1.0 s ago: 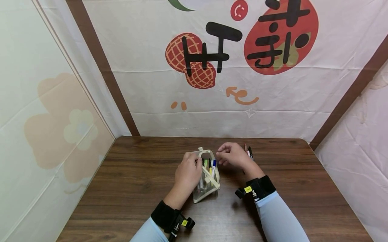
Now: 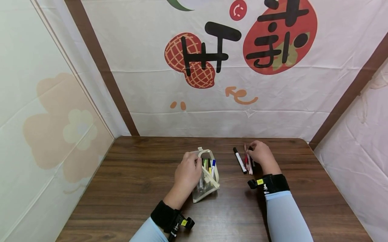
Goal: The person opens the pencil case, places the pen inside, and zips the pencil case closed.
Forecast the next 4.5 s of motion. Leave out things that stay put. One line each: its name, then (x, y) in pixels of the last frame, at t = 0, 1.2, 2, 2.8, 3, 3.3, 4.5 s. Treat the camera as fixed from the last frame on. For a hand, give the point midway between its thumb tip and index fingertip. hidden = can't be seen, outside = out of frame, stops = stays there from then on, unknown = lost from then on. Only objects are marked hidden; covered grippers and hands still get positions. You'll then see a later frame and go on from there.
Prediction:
slim black pen: (253, 162) (253, 157) (217, 156) (206, 165) hidden hidden hidden
right hand: (241, 148) (244, 146) (213, 145) (202, 158) (208, 153) (218, 147) (238, 152)

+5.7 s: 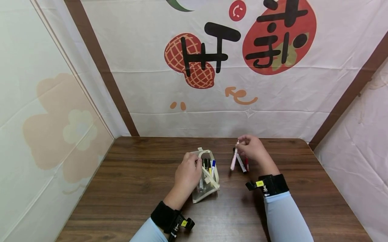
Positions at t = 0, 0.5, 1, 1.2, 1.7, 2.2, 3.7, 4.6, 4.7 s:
pale pink pen: (235, 157) (210, 163) (204, 168) hidden hidden hidden hidden hidden hidden
slim red pen: (247, 164) (247, 164) (247, 164) (247, 164) (247, 164) (247, 164) (224, 161) (206, 168) (206, 169)
right hand: (229, 143) (207, 150) (200, 157) (204, 155) (223, 144) (235, 145) (220, 142) (199, 157) (199, 157)

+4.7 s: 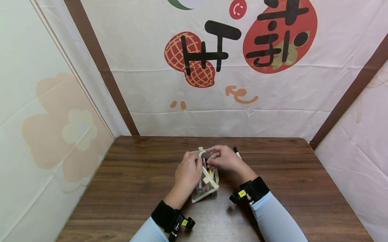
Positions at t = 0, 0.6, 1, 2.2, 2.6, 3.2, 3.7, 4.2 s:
white marker with black cap: (238, 154) (238, 154) (238, 154) (242, 160) (228, 157) (208, 157) (206, 167) hidden
right hand: (199, 156) (219, 145) (228, 145) (230, 150) (220, 145) (204, 150) (197, 158) (205, 160)

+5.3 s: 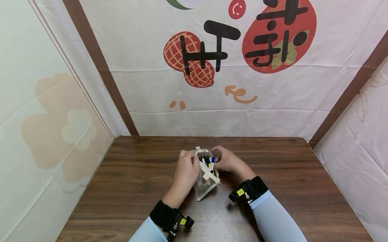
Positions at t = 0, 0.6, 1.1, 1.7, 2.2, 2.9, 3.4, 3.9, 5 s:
translucent mesh pencil case: (207, 175) (207, 167) (213, 168) (214, 163) (212, 162) (209, 159) (208, 155) stops
left hand: (189, 159) (188, 158) (202, 165) (212, 170) (202, 167) (197, 168) (200, 166) (197, 164) (201, 167)
right hand: (205, 158) (204, 152) (205, 154) (208, 152) (211, 150) (213, 149) (210, 149) (204, 153) (203, 156)

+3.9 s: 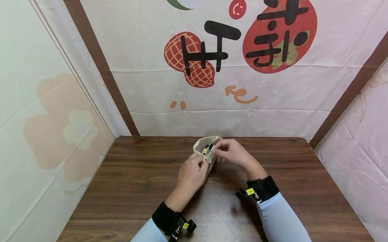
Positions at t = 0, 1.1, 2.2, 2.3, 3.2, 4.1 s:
translucent mesh pencil case: (207, 154) (208, 153) (213, 159) (214, 160) (217, 172) (218, 177)
left hand: (198, 164) (201, 167) (204, 183) (205, 185) (208, 200) (208, 196)
right hand: (205, 153) (203, 156) (212, 148) (213, 146) (221, 142) (219, 148)

